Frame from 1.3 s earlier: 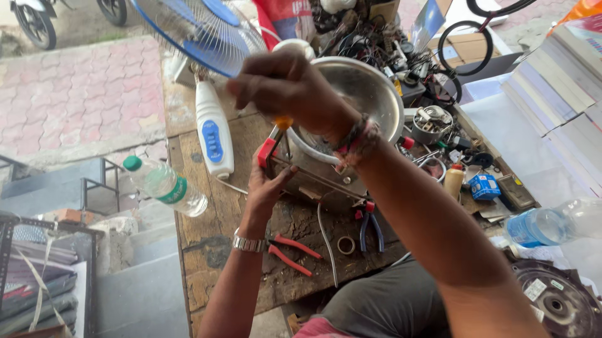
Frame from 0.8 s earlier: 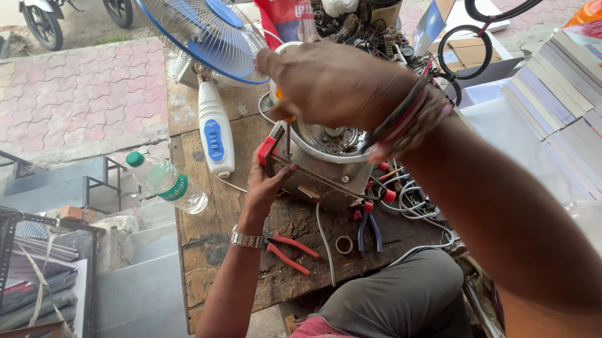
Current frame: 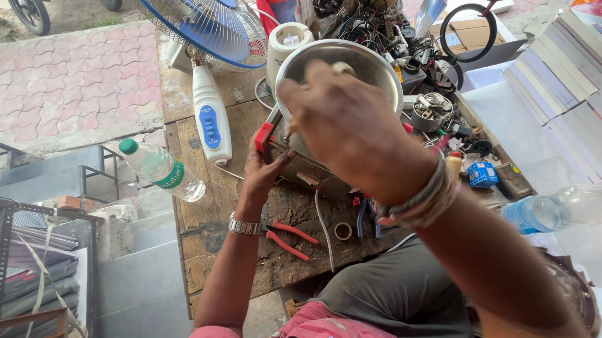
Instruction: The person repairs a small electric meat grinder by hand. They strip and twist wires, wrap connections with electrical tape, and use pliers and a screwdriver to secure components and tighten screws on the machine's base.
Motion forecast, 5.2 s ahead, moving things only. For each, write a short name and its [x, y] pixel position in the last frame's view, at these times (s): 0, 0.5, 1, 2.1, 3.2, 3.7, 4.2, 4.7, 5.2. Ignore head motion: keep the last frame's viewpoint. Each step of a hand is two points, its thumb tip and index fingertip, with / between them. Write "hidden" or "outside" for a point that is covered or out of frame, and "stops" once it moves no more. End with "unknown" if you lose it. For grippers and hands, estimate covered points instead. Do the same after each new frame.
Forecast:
screwdriver with orange handle: [344, 199] [369, 238] [348, 237] [349, 223] [340, 227] [322, 218] [343, 230] [335, 228] [335, 224]
left hand: [292, 154]/[273, 130] [291, 156]/[272, 132] [288, 153]/[271, 132] [289, 154]/[270, 130] [285, 153]/[269, 128] [286, 152]/[270, 127] [287, 153]/[270, 127] [290, 151]/[270, 123] [287, 152]/[273, 111]
right hand: [288, 119]/[289, 94] [370, 265]/[378, 237] [367, 253]/[348, 240] [368, 231]/[339, 224] [344, 249]/[341, 232] [335, 229]/[315, 221] [359, 237]/[335, 230] [339, 246]/[330, 230] [341, 247]/[337, 233]

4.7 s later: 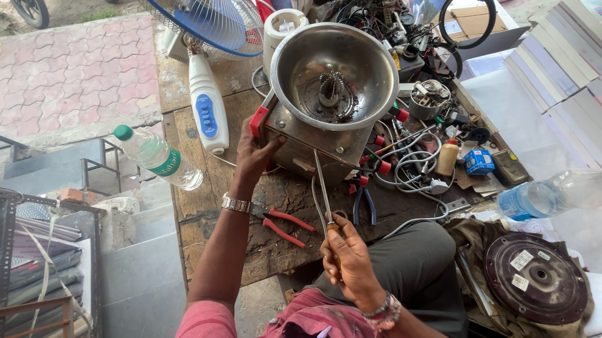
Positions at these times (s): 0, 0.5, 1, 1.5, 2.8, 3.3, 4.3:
screwdriver with orange handle: [329, 214] [331, 212] [352, 228] [325, 225] [275, 203] stops
left hand: [285, 139]/[265, 112] [282, 140]/[267, 99] [279, 142]/[264, 104] stops
right hand: [332, 231]/[324, 216] [336, 234]/[333, 221] [372, 240]/[367, 221] [336, 246]/[335, 225] [332, 190]/[337, 187] [332, 188]/[341, 186] [317, 196]/[319, 187]

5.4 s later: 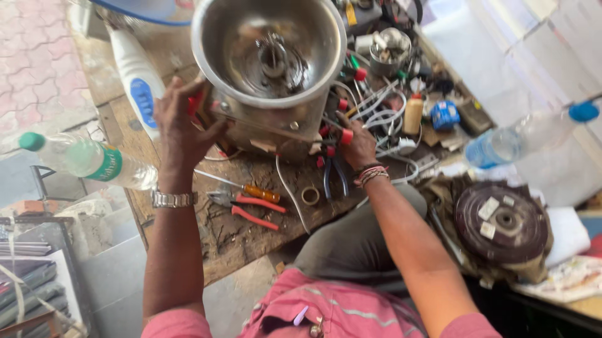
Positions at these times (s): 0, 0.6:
right hand: [337, 130]/[339, 111] [352, 103]/[361, 102]

